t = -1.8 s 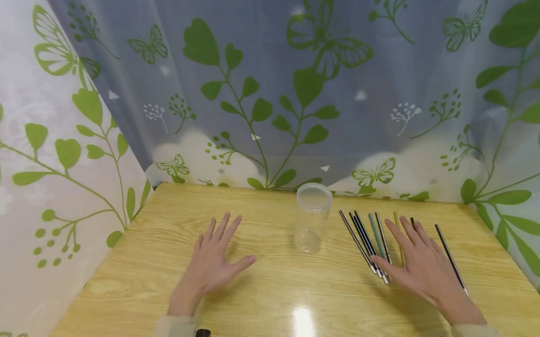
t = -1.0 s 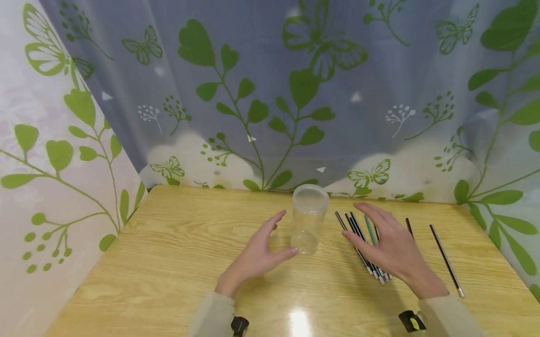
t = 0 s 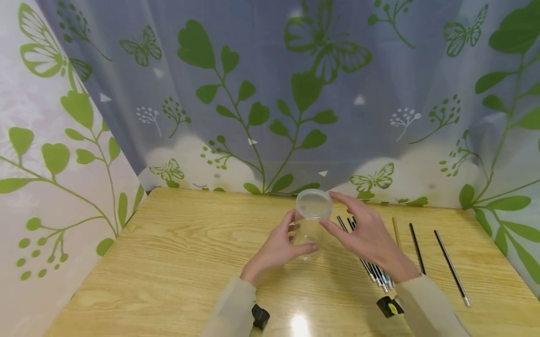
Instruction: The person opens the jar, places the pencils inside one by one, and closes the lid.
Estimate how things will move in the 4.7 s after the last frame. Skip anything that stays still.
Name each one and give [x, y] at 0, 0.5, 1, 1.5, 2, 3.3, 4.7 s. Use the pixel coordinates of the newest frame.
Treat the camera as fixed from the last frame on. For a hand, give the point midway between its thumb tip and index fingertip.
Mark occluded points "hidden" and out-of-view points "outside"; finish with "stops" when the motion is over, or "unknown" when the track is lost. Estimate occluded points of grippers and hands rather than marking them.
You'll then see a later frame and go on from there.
left hand: [309, 223] [317, 228] stops
right hand: [324, 206] [313, 206] [309, 207] [309, 208] [310, 206] [320, 212] [324, 214]

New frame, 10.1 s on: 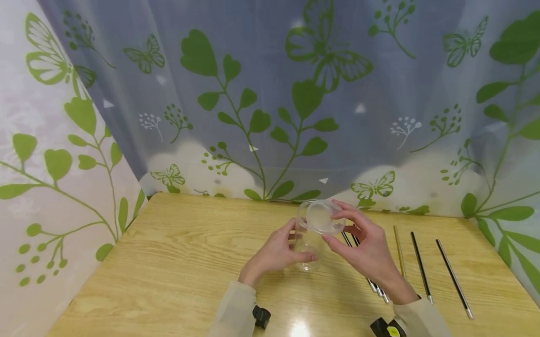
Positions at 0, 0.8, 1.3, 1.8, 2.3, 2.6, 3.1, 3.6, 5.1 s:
round translucent lid: [325, 217] [331, 227] [336, 237] [338, 251] [335, 272] [330, 284] [324, 297] [323, 304] [323, 306]
right hand: [326, 226] [332, 237] [339, 245] [340, 258] [336, 279] [333, 289] [327, 300] [327, 306] [359, 270]

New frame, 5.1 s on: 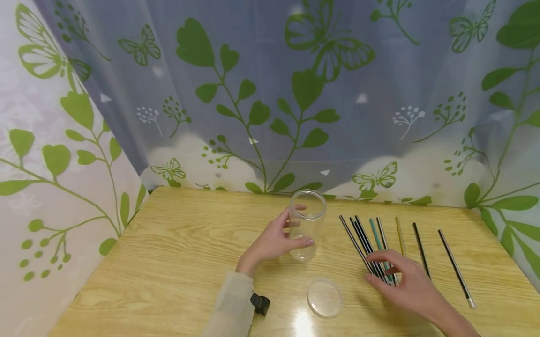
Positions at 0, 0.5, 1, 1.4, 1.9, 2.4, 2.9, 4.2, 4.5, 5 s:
dark blue pencil: [456, 268] [456, 268] [456, 268] [456, 268] [456, 268] [455, 268] [456, 264] [444, 237] [440, 230] [435, 211]
right hand: [360, 263] [392, 248] [417, 242] [430, 239] [443, 246] [444, 256] [446, 252] [435, 226] [432, 218] [427, 201]

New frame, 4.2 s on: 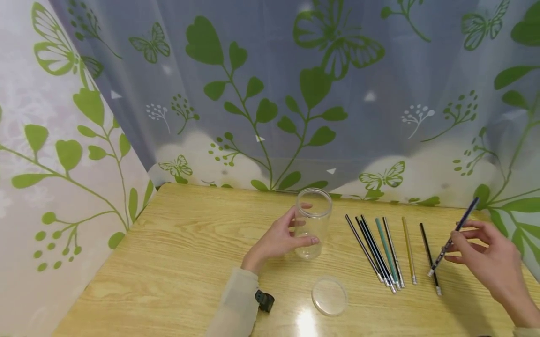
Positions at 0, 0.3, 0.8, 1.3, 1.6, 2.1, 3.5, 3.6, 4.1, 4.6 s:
dark blue pencil: [453, 237] [448, 229] [443, 209] [437, 198] [434, 195] [416, 182] [371, 165] [366, 165] [354, 172] [342, 181]
right hand: [443, 226] [440, 218] [435, 201] [431, 191] [430, 186] [416, 172] [379, 151] [375, 152] [361, 157] [350, 166]

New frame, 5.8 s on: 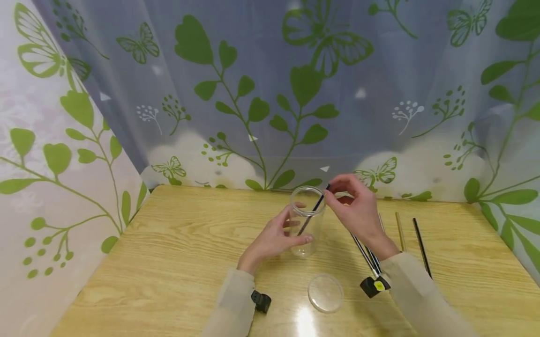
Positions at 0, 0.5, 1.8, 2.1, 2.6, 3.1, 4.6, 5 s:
right hand: [324, 187] [321, 194] [318, 196] [317, 196] [338, 205] [359, 217] [379, 229] [380, 223]

